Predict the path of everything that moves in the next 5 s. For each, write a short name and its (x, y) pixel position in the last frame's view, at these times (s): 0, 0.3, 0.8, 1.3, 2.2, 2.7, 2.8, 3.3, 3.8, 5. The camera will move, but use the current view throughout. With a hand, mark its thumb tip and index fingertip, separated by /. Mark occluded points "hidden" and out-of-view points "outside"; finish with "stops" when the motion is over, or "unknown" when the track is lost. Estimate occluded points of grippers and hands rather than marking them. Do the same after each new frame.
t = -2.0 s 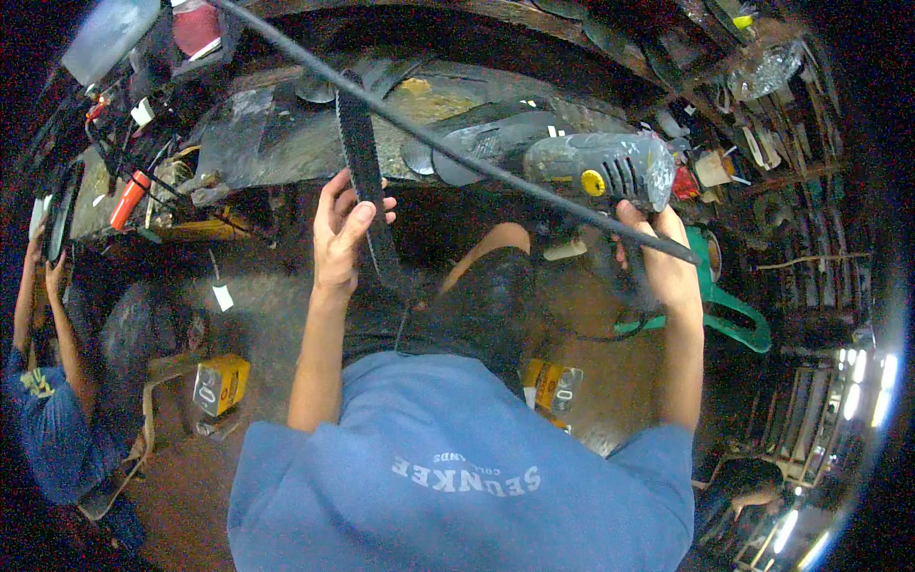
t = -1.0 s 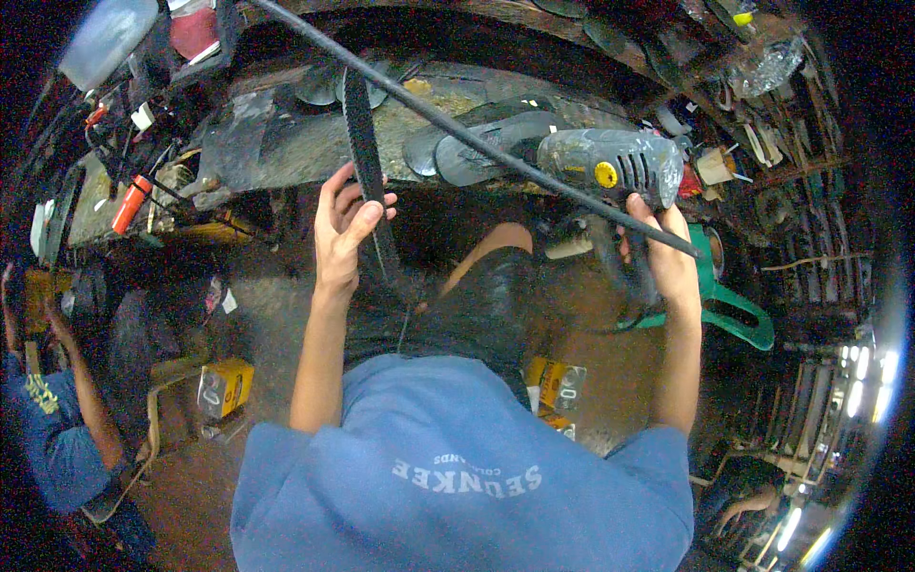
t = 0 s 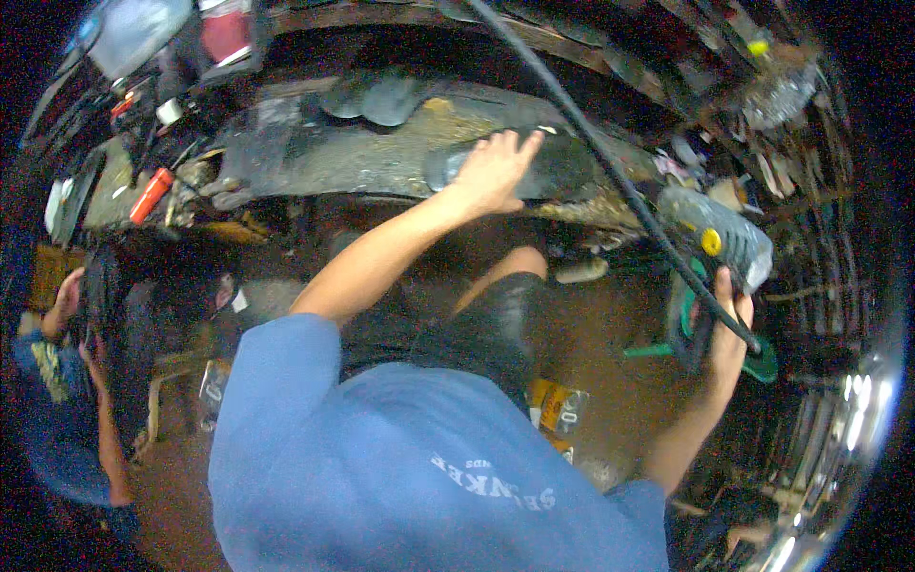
gray heat gun with yellow dial: (712, 236) (722, 240) (638, 172) (637, 138) (505, 110) (522, 145) (557, 146) (627, 139) (632, 145) (637, 123)
black rubber outsole: (515, 166) (510, 142) (269, 135) (273, 173) stops
black flip-flop upper: (530, 172) (546, 173) (296, 141) hidden hidden hidden hidden hidden hidden hidden
black rubber outsole: (490, 169) (490, 169) (490, 169) (490, 169) (490, 169) (490, 169) (490, 169) (490, 169) (515, 162) (388, 193)
left hand: (515, 199)/(536, 132) (526, 168)/(525, 96) (289, 170)/(230, 154) (308, 180)/(271, 146) (361, 262)/(368, 270) (371, 258)/(360, 277) (373, 259)/(365, 271) (386, 256)/(388, 253) (498, 188)/(494, 120) (359, 225)/(379, 200)
right hand: (731, 265)/(713, 283) (740, 269)/(720, 283) (652, 195)/(646, 221) (652, 158)/(646, 178) (529, 134)/(543, 139) (553, 173)/(560, 169) (585, 172)/(591, 172) (648, 170)/(645, 175) (652, 172)/(650, 181) (653, 138)/(652, 159)

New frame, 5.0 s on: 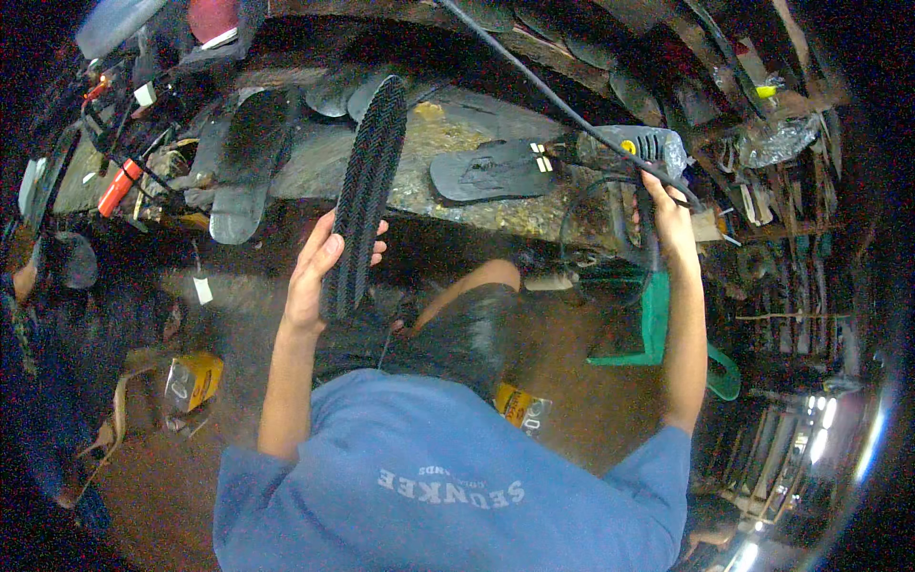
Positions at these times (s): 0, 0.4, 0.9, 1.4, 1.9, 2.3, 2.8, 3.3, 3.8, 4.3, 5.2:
gray heat gun with yellow dial: (629, 147) (596, 139) (550, 154) (600, 166) (603, 164) (609, 181) (681, 265) (678, 271) (667, 246) (662, 267) (657, 285)
black rubber outsole: (365, 193) (347, 197) (343, 200) (352, 195) (368, 190) (382, 168) (504, 164) (486, 153) (237, 141) (229, 145) (229, 145)
black flip-flop upper: (495, 170) (495, 170) (495, 170) (495, 170) (495, 170) (495, 170) (523, 190) (501, 181) (265, 161) (258, 169) hidden
black rubber sole: (372, 92) (372, 92) (372, 92) (372, 92) (372, 92) (372, 92) (372, 92) (372, 92) (372, 92) (396, 88) (354, 78)
black rubber sole: (329, 93) (329, 93) (329, 93) (329, 93) (329, 93) (329, 93) (329, 93) (329, 93) (329, 93) (329, 93) (345, 120)
left hand: (337, 233)/(358, 204) (323, 237)/(341, 207) (323, 239)/(337, 208) (334, 235)/(345, 205) (351, 230)/(354, 195) (368, 210)/(368, 171) (499, 197)/(521, 152) (473, 200)/(472, 118) (258, 180)/(206, 128) (424, 109)/(405, 50) (373, 97)/(347, 43)
right hand: (643, 164)/(638, 183) (616, 165)/(614, 193) (579, 183)/(578, 205) (622, 194)/(620, 202) (624, 195)/(619, 204) (632, 211)/(623, 228) (677, 307)/(683, 285) (672, 309)/(663, 307) (653, 280)/(657, 275) (645, 301)/(658, 289) (641, 322)/(653, 309)

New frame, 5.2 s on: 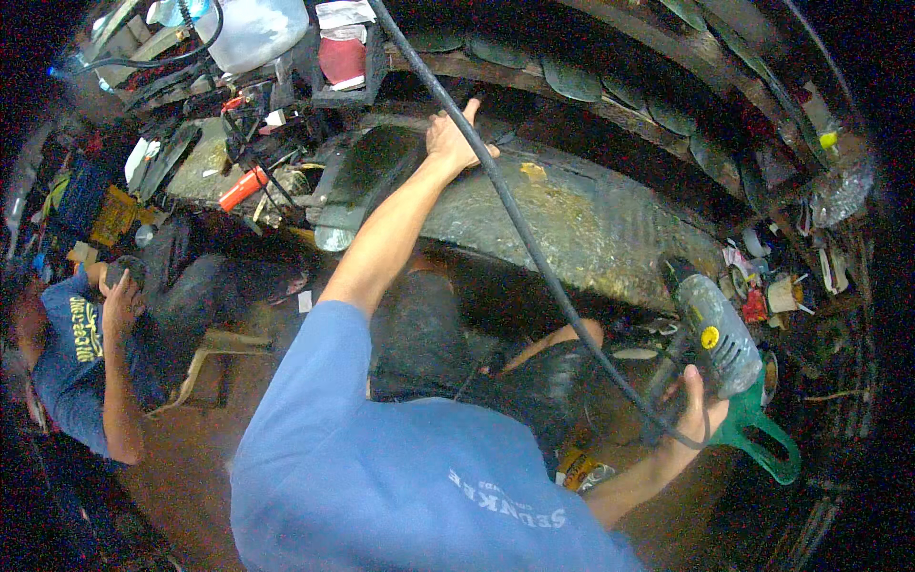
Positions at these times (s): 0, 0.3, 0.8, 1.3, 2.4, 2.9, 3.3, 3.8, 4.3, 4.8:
gray heat gun with yellow dial: (715, 333) (718, 322) (725, 320) (731, 337) (723, 319) (730, 332) (719, 321) (740, 324) (737, 322) (739, 307)
black rubber sole: (475, 134) (453, 165) (434, 168) (424, 185) stops
left hand: (492, 154)/(471, 103) (463, 204)/(440, 147) (450, 160)/(428, 132) (437, 5)/(427, 0) (472, 17)/outside (462, 25)/(446, 21) (467, 22)/(451, 17) (453, 9)/outside (476, 18)/(475, 3) outside
right hand: (698, 366)/(712, 357) (700, 352)/(712, 342) (701, 354)/(715, 340) (713, 371)/(727, 361) (705, 352)/(719, 337) (714, 362)/(726, 351) (705, 353)/(717, 337) (721, 358)/(733, 356) (720, 358)/(735, 352) (724, 339)/(738, 338)

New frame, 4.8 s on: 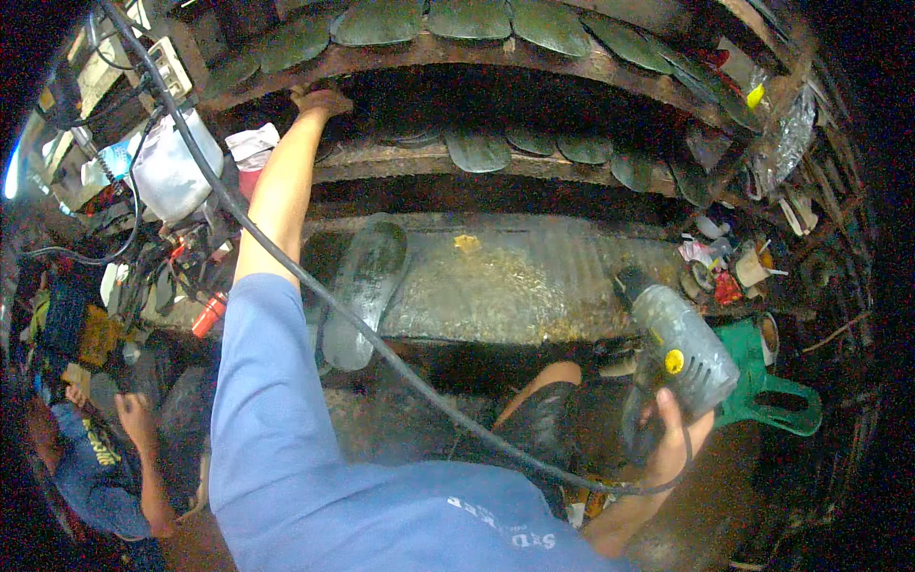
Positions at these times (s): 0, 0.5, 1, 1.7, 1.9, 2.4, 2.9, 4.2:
gray heat gun with yellow dial: (682, 347) (679, 368) (682, 368) (667, 339) (660, 324) (638, 302) (639, 266) (505, 294)
black rubber outsole: hidden (330, 133) (337, 148) (528, 302) (520, 312) stops
black flip-flop upper: hidden hidden (352, 159) (539, 340) (497, 359) stops
left hand: (351, 98)/(343, 73) (353, 128)/(326, 107) (376, 112)/(345, 86) (519, 340)/(539, 280) (519, 326)/(499, 270) (449, 384)/(442, 377) (428, 384)/(435, 379) (430, 384)/(424, 382)
right hand: (668, 388)/(690, 375) (661, 412)/(685, 387) (665, 410)/(682, 391) (669, 382)/(676, 375) (669, 359)/(672, 360) (652, 332)/(659, 339) (651, 284)/(663, 296) (528, 327)/(543, 323)

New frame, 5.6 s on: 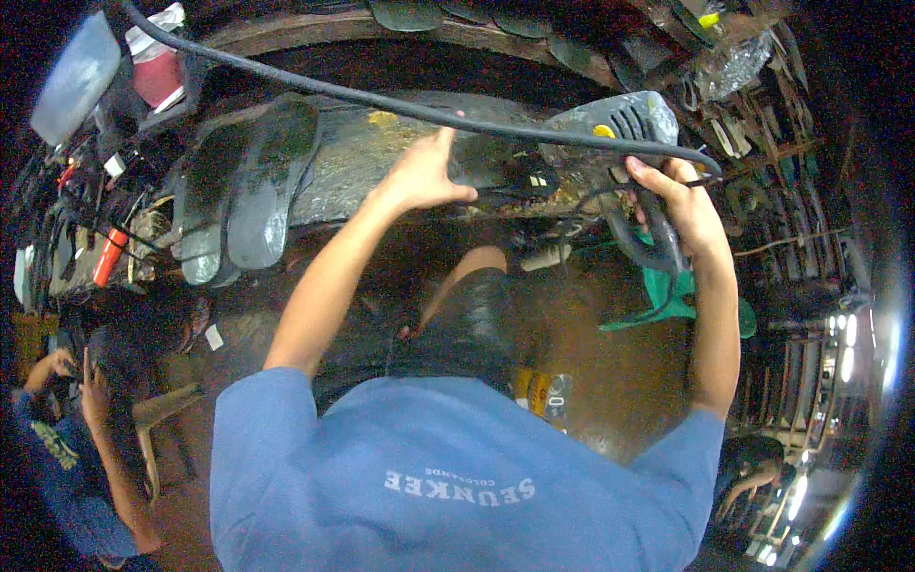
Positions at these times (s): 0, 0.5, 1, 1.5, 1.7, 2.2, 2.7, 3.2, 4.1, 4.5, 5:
gray heat gun with yellow dial: (608, 132) (626, 161) (624, 142) (551, 117) (517, 117) (560, 143) (606, 146) (568, 141) (657, 180) (611, 158) (604, 143)
black rubber outsole: (483, 162) (356, 146) (348, 210) (340, 220) (336, 221) (342, 218) (344, 213) (330, 212) (490, 151) (407, 136) (351, 185)
black flip-flop upper: (459, 172) (459, 172) (459, 172) (459, 172) (459, 172) (459, 172) (459, 172) (459, 172) (499, 172) (419, 139) (369, 177)
left hand: (473, 196)/(456, 107) (356, 151)/(353, 123) (338, 248)/(342, 203) (336, 267)/(332, 217) (332, 265)/(328, 216) (337, 252)/(338, 211) (339, 248)/(337, 204) (329, 251)/(321, 200) (475, 167)/(494, 114) (398, 164)/(390, 129) (354, 227)/(347, 188)
right hand: (627, 160)/(628, 169) (646, 187)/(654, 204) (640, 162)/(644, 184) (577, 138)/(581, 148) (545, 139)/(547, 141) (595, 184)/(590, 185) (631, 171)/(632, 179) (591, 169)/(595, 173) (679, 213)/(675, 222) (633, 193)/(630, 198) (623, 166)/(623, 177)

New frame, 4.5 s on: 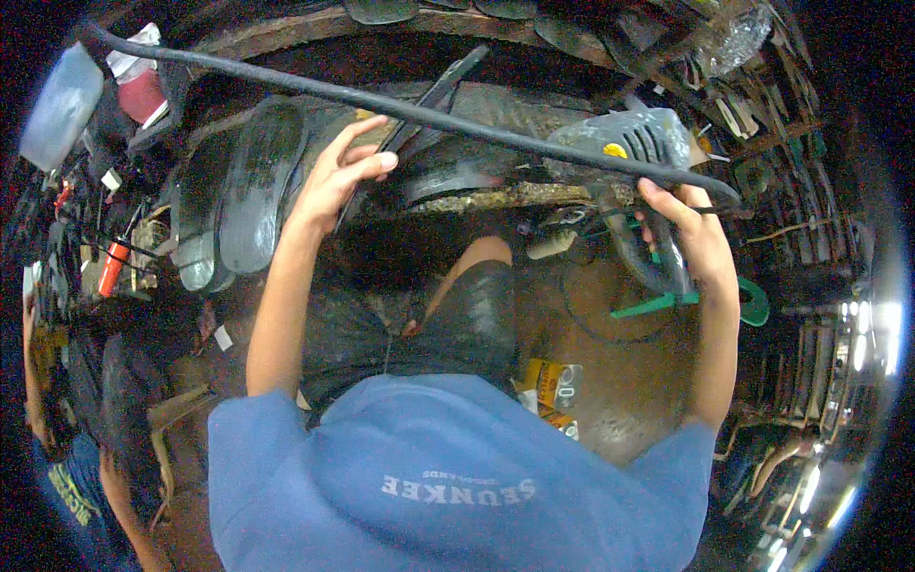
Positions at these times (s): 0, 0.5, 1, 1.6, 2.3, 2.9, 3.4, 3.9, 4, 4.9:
gray heat gun with yellow dial: (618, 147) (610, 131) (535, 98) (453, 126) (617, 138) (599, 132) (662, 166) (636, 153) (639, 156) (604, 112)
black rubber outsole: (400, 132) (342, 186) (307, 214) (301, 224) (324, 204) (416, 114) (464, 155) (398, 115) (396, 119) (309, 212)
black flip-flop upper: (412, 134) (363, 177) (330, 197) (327, 203) (350, 188) (437, 132) (481, 175) (405, 119) (403, 121) (322, 202)
black rubber outsole: (457, 172) (457, 172) (457, 172) (457, 172) (457, 172) (457, 172) (457, 172) (411, 123) (408, 127) (346, 213)
left hand: (390, 162)/(382, 125) (346, 232)/(339, 190) (319, 262)/(304, 222) (315, 268)/(302, 225) (334, 255)/(323, 209) (414, 196)/(378, 124) (439, 199)/(456, 136) (417, 121)/(398, 105) (415, 123)/(404, 113) (312, 262)/(343, 236)
right hand: (643, 185)/(640, 190) (632, 156)/(632, 168) (567, 120)/(572, 129) (497, 157)/(495, 145) (647, 170)/(644, 176) (632, 163)/(629, 167) (687, 192)/(680, 205) (665, 183)/(663, 194) (668, 183)/(663, 193) (624, 127)/(629, 150)

